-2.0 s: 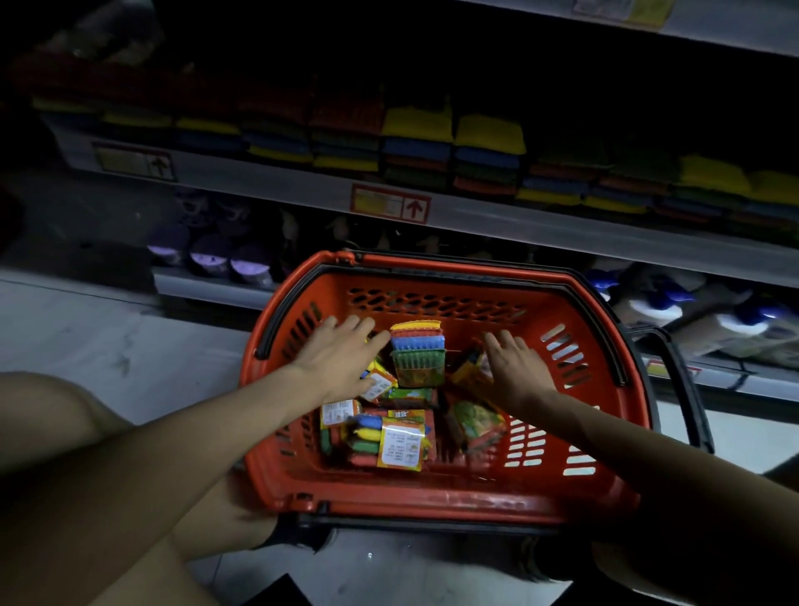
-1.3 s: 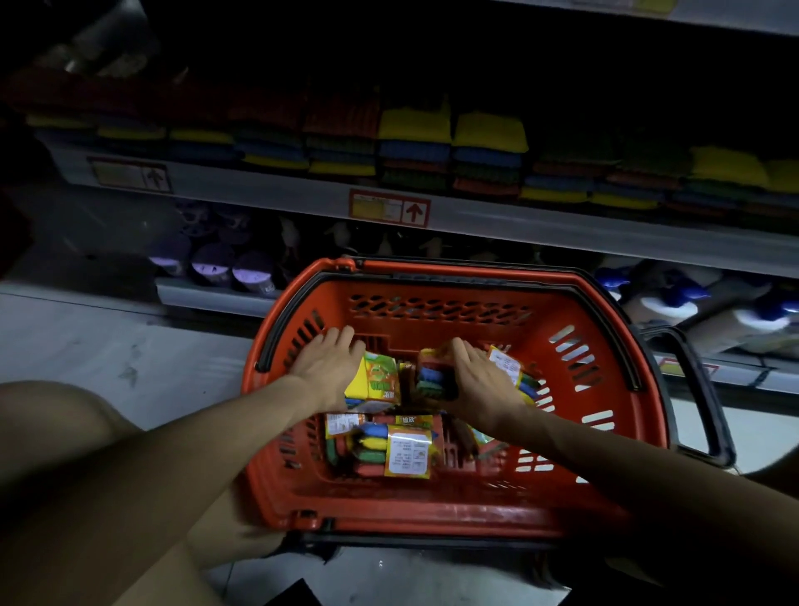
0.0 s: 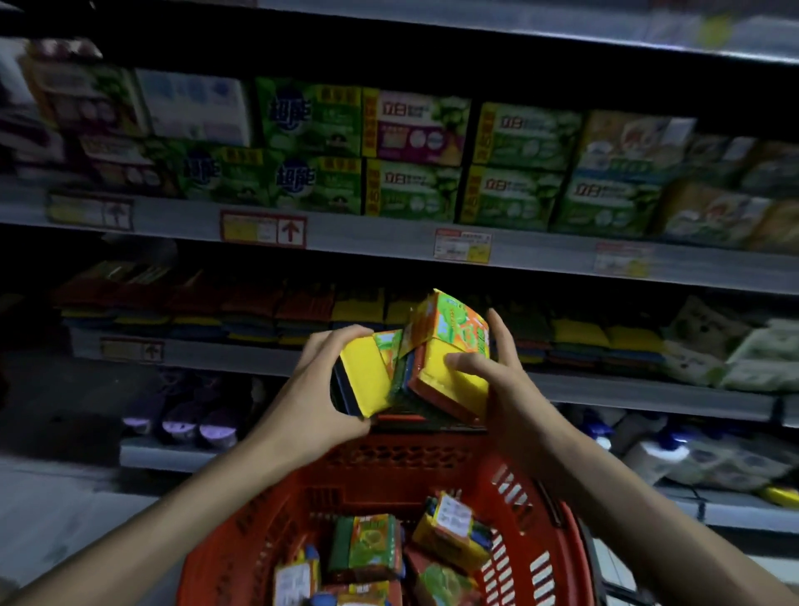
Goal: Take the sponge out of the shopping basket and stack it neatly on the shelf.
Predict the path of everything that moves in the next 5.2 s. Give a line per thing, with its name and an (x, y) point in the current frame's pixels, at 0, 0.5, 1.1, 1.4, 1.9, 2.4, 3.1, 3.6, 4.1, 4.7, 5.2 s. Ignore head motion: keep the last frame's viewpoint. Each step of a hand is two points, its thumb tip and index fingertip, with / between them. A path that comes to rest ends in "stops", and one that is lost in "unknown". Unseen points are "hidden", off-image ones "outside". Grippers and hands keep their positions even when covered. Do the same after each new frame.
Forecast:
yellow-faced multicolor sponge pack: (368, 372) (482, 344) (603, 339) (638, 321) (656, 322) (664, 317) (664, 313) (660, 316) stops
yellow-faced multicolor sponge pack: (443, 356) (588, 380) (696, 411) (710, 437) (743, 454) (732, 422) (710, 407) (706, 410) (731, 426) (718, 424) (712, 433)
left hand: (373, 420)/(373, 333) (492, 387)/(466, 306) (603, 323)/(598, 306) (626, 305)/(619, 296) (640, 311)/(629, 308) (663, 320)/(635, 325) (635, 338)/(614, 319) (630, 341)/(636, 337) (626, 339)/(594, 331) (624, 343)/(611, 343) (629, 342)/(620, 335)
right hand: (443, 365)/(477, 303) (584, 379)/(583, 338) (682, 367)/(675, 356) (696, 376)/(679, 372) (709, 373)/(697, 342) (717, 359)/(714, 327) (698, 350)/(705, 321) (692, 349)/(705, 326) (712, 377)/(696, 347) (694, 362)/(690, 341) (688, 365)/(692, 336)

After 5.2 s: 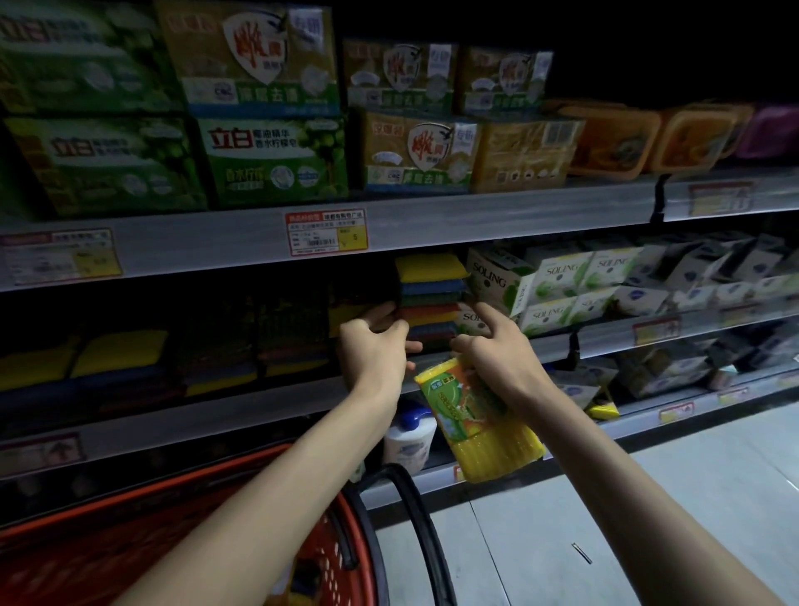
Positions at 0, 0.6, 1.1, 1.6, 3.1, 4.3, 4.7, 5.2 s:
yellow-faced multicolor sponge pack: (478, 419) (484, 420) (409, 427) (290, 474) (350, 300) (357, 290) stops
left hand: (400, 323)/(395, 315) (390, 321)/(360, 317) (329, 363)/(335, 366) (202, 546)/(222, 397) (309, 308)/(306, 312) (349, 335)/(348, 346) (355, 336)/(346, 346) (351, 334)/(343, 341)
right hand: (455, 339)/(464, 300) (466, 335)/(486, 288) (412, 324)/(403, 325) (311, 336)/(304, 364) (363, 332)/(390, 302) (436, 313)/(434, 323) (435, 313)/(424, 319) (428, 319)/(430, 323)

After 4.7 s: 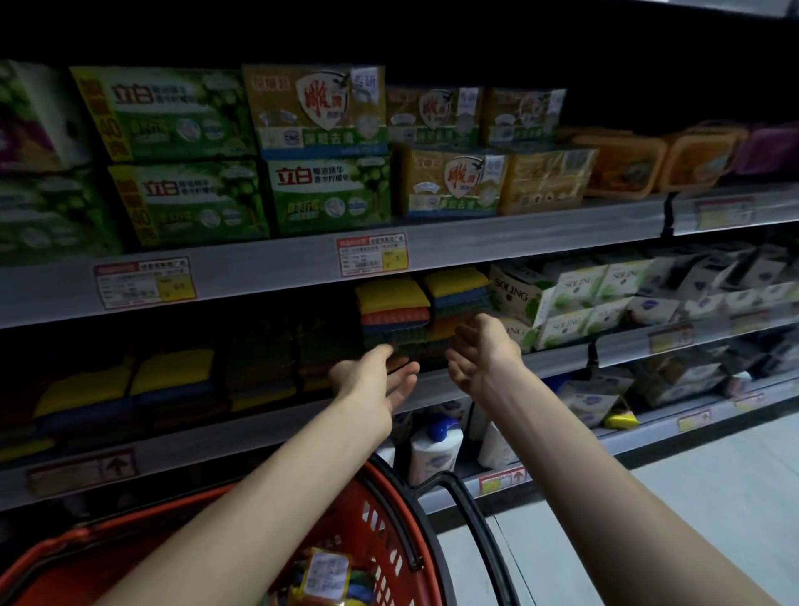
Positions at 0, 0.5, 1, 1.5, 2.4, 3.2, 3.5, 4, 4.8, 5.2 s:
red-faced multicolor sponge pack: hidden hidden hidden hidden outside outside outside outside outside (42, 585)
red-faced multicolor sponge pack: (331, 581) (331, 581) (331, 581) (331, 581) (331, 581) (314, 588) outside outside (258, 558) (281, 538)
left hand: (391, 349)/(381, 359) (386, 348)/(378, 354) (385, 348)/(379, 356) (376, 365)/(379, 369) outside/(166, 599) outside outside outside (98, 572)/(115, 560) (60, 545)/(98, 508)
right hand: (463, 326)/(453, 331) (455, 331)/(457, 335) (455, 334)/(451, 339) (421, 360)/(424, 359) outside/(311, 554) outside/(323, 556) outside outside/(276, 576) (184, 554)/(228, 494) (195, 533)/(230, 475)

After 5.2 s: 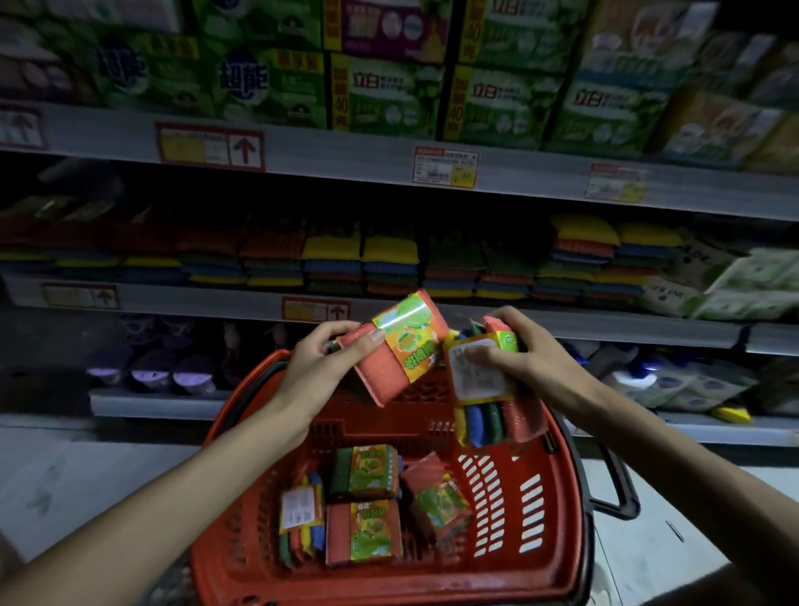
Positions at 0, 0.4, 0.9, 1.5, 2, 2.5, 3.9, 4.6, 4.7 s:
red-faced multicolor sponge pack: (396, 346) (425, 334) (451, 336) (453, 340) (469, 324) (492, 265) (527, 240) stops
red-faced multicolor sponge pack: (489, 385) (504, 396) (523, 419) (515, 423) (538, 403) (564, 416) (532, 352) (559, 365) (563, 366)
left hand: (380, 333)/(371, 325) (408, 340)/(398, 326) (431, 340)/(421, 319) (446, 337)/(435, 314) (467, 340)/(454, 300) (497, 283)/(457, 281) (499, 256)/(496, 268) (509, 272)/(510, 281) (515, 270)/(515, 279)
right hand: (468, 351)/(474, 327) (494, 359)/(488, 345) (480, 344)/(476, 327) (476, 334)/(475, 333) (500, 313)/(501, 308) (546, 324)/(528, 303) (535, 273)/(553, 256) (563, 287)/(556, 282) (566, 287)/(558, 288)

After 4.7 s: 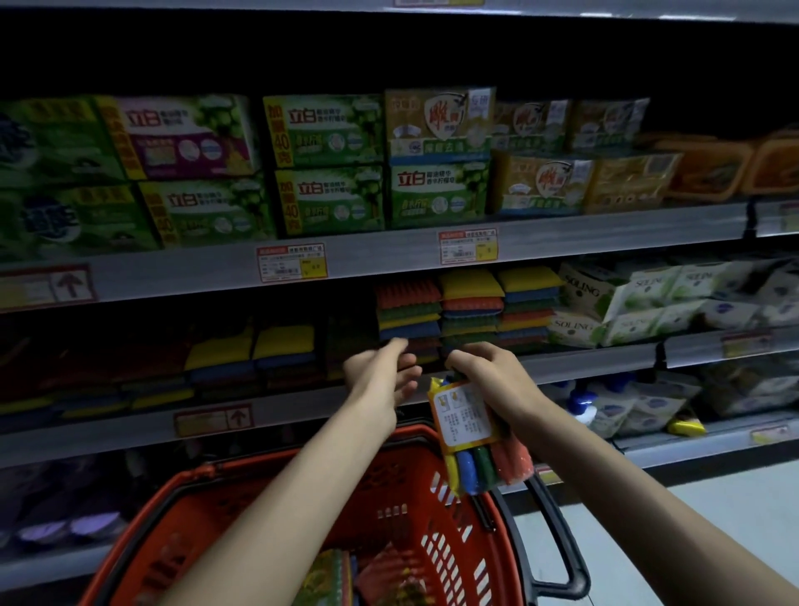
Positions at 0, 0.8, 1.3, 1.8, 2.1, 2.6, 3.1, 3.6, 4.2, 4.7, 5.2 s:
red-faced multicolor sponge pack: (474, 432) (487, 442) (401, 480) (355, 458) (351, 414) (363, 404) (350, 378) (318, 332) (339, 319) (345, 314) (345, 314)
left hand: (404, 341)/(406, 351) (417, 347)/(416, 359) (374, 478)/(378, 436) (363, 501)/(335, 424) (322, 428)/(336, 415) (353, 446)/(353, 414) (317, 421)/(331, 415) (307, 346)/(303, 361) (308, 345)/(315, 347) (318, 354)/(305, 358) (329, 356)/(328, 361)
right hand: (445, 356)/(453, 350) (456, 362)/(460, 362) (367, 407)/(379, 404) (350, 373)/(343, 390) (342, 393)/(343, 409) (351, 371)/(341, 394) (343, 342)/(330, 367) (347, 380)/(343, 355) (347, 354)/(375, 321) (407, 353)/(400, 353) (408, 338)/(405, 345)

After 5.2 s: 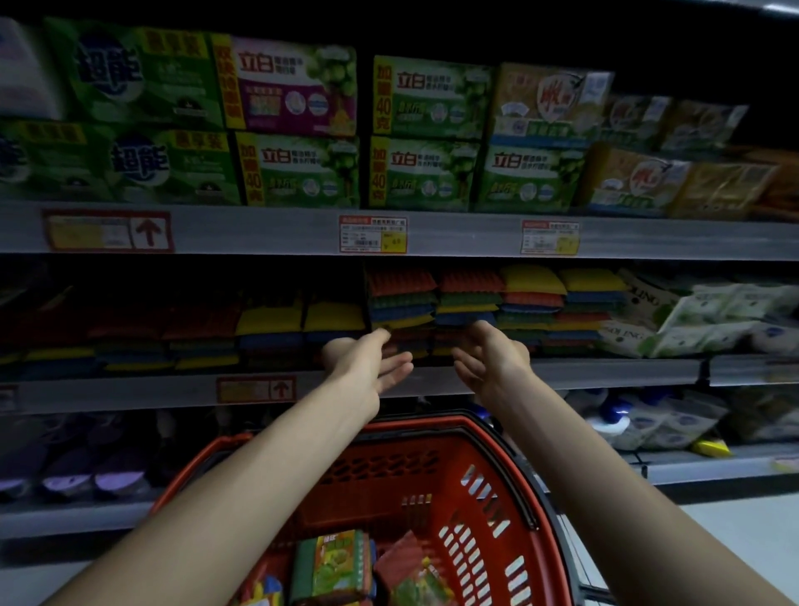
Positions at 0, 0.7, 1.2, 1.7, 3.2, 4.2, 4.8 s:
left hand: (388, 336)/(382, 341) (376, 336)/(377, 329) (383, 327)/(386, 334) (388, 329)/(393, 340) (459, 331)/(443, 337) (328, 485)/(333, 461) outside/(215, 590)
right hand: (465, 326)/(459, 334) (472, 327)/(485, 331) (440, 334)/(453, 337) (433, 331)/(444, 335) (519, 335)/(515, 341) (416, 485)/(428, 436) outside/(458, 540)

